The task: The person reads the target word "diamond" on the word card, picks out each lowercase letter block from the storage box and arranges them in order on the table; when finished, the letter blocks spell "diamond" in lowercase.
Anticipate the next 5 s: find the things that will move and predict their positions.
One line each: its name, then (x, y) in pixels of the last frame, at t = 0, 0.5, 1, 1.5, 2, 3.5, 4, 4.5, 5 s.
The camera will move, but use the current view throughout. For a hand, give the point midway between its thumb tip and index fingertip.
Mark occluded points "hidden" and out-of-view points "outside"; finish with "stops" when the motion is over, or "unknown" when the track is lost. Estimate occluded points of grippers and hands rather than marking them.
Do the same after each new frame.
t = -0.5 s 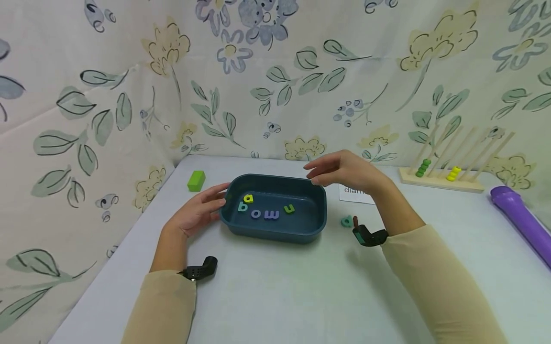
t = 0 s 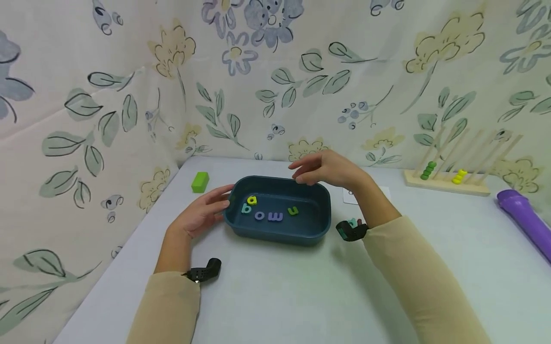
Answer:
right hand: (292, 175) (278, 177) (266, 178) (259, 186) (256, 192) (252, 200) (251, 202) stops

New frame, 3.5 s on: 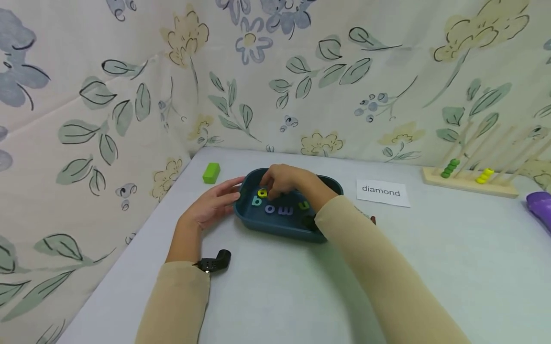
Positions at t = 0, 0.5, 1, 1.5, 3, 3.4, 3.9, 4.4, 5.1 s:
yellow letter a block: (262, 193) (261, 193) (262, 194) (265, 197) (261, 188) (261, 184) (266, 177) (276, 177) (298, 170)
right hand: (263, 194) (262, 195) (262, 195) (265, 198) (262, 188) (263, 184) (267, 177) (277, 177) (299, 171)

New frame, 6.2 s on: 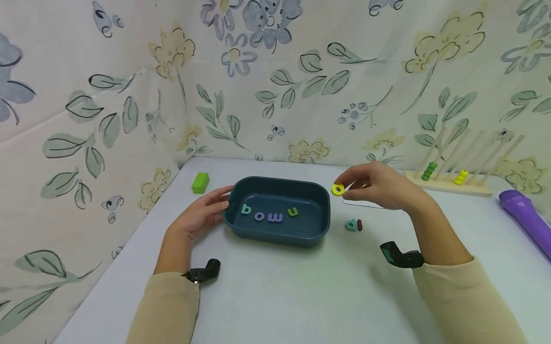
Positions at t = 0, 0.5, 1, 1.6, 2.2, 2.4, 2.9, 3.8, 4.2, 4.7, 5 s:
yellow letter a block: (337, 189) (356, 202) (369, 212) (376, 218) (371, 227) stops
right hand: (340, 193) (359, 204) (372, 215) (379, 222) (373, 230) (372, 231) (372, 231) (372, 229) (376, 217) (364, 198) (355, 190)

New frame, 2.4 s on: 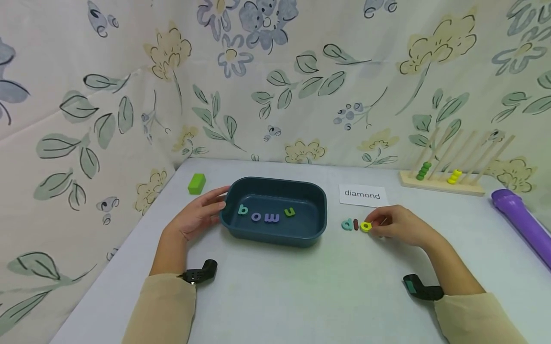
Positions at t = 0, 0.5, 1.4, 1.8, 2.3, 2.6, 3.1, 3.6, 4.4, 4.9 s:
right hand: (368, 230) (368, 230) (368, 228) (372, 216) (360, 198) (351, 190) (332, 183) (306, 178) (275, 184) (268, 192)

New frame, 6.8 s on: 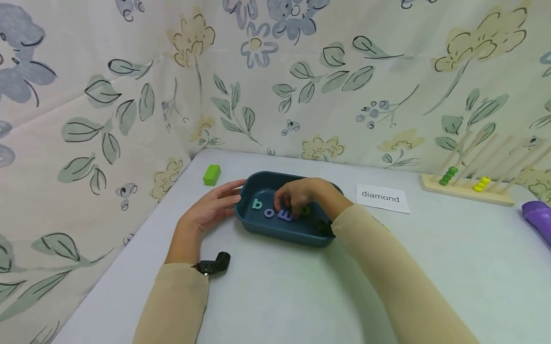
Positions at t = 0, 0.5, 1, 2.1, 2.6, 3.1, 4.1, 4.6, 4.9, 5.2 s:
purple letter m block: (285, 214) (283, 208) (284, 193) (320, 179) (330, 179) (343, 185) (374, 200) (402, 203) (403, 201) (405, 206)
right hand: (285, 216) (284, 210) (285, 194) (322, 180) (331, 180) (344, 187) (374, 199) (399, 208) stops

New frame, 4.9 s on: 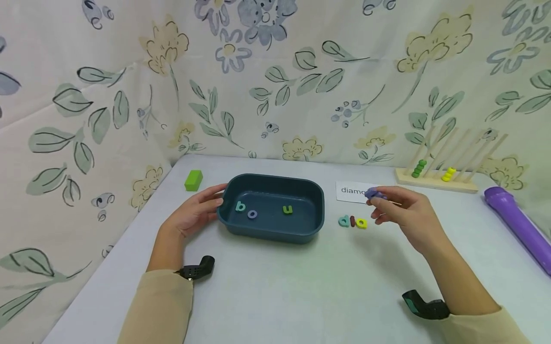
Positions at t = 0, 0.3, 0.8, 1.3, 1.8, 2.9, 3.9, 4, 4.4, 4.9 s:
purple letter m block: (374, 194) (377, 199) (388, 198) (384, 201) (389, 211) (377, 223) stops
right hand: (370, 199) (372, 201) (383, 201) (386, 207) (386, 213) (375, 226) stops

